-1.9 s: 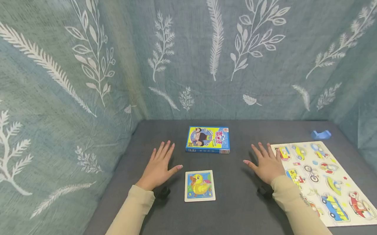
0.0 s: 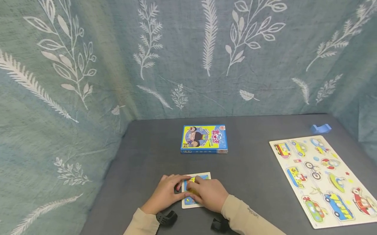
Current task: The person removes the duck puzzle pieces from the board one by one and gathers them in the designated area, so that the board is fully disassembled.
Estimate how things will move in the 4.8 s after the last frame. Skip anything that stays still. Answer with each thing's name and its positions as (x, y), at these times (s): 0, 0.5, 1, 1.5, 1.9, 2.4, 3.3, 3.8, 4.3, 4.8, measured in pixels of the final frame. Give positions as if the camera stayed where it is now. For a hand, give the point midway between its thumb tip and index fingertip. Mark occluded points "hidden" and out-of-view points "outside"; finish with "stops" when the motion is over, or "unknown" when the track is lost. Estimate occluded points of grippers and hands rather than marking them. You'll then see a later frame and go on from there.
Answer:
blue corner puzzle piece with orange beak: hidden hidden hidden hidden (187, 180) hidden hidden (187, 182) (219, 163) (219, 166)
right hand: (180, 191) (178, 190) (178, 186) (177, 184) (179, 186) (178, 181) (177, 178) (179, 177) (209, 159) (210, 163)

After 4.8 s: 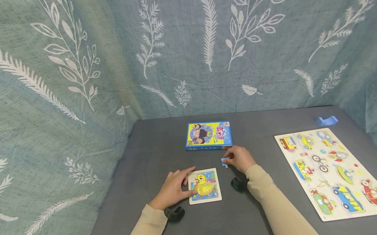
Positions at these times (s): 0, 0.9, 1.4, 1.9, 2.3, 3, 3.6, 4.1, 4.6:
yellow duck head puzzle piece: (201, 177) (204, 177) (209, 175) (242, 159) stops
right hand: (215, 159) (192, 181) (199, 175) (229, 156) (229, 157) (202, 180) (199, 176) (198, 176) (204, 170)

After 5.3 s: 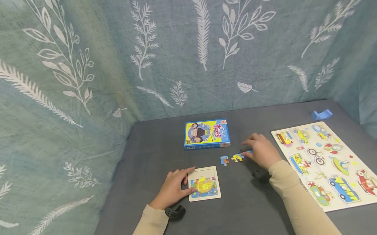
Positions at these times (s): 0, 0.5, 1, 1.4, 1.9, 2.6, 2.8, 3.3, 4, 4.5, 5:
blue and yellow duck chest puzzle piece: (195, 183) (194, 184) (198, 184) (219, 169) (226, 176) hidden hidden hidden (227, 175) (226, 178) (224, 178)
yellow four-tab puzzle piece: (203, 183) (203, 183) (203, 183) (203, 183) (203, 183) (202, 182) (202, 182) (214, 168) (240, 171) stops
left hand: (189, 176) (188, 178) (189, 179) (187, 179) (186, 183) stops
right hand: (231, 151) (186, 185) (187, 184) (210, 168) (216, 175) (193, 179) (193, 180) (205, 166) (232, 168) (218, 176) (215, 175)

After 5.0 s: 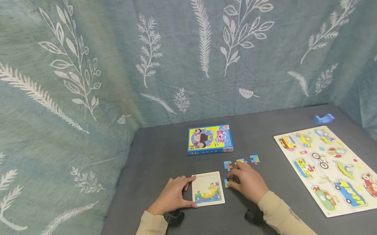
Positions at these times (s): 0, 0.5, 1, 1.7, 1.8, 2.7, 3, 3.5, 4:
pink and yellow duck tail puzzle piece: (215, 187) (215, 187) (215, 185) (256, 176) stops
right hand: (219, 180) (207, 187) (210, 182) (246, 172) (246, 172) (190, 196) stops

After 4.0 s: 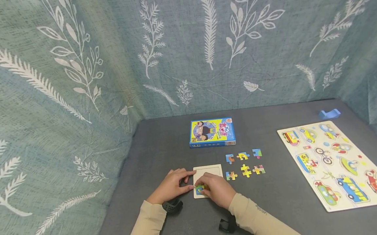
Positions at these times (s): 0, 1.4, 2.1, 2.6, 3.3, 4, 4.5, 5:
blue corner puzzle piece with green tab: (200, 190) (231, 192) hidden hidden (231, 191) stops
yellow and blue duck belly puzzle piece: (209, 189) (209, 189) (208, 189) (207, 190) (246, 182) (247, 187) stops
blue corner puzzle piece with yellow patch: (218, 189) (218, 189) (218, 189) (218, 189) (218, 189) (218, 189) (218, 191) (245, 182)
right hand: (190, 187) (220, 191) (198, 190) (199, 191) (233, 179) (232, 184) (208, 190) (234, 180)

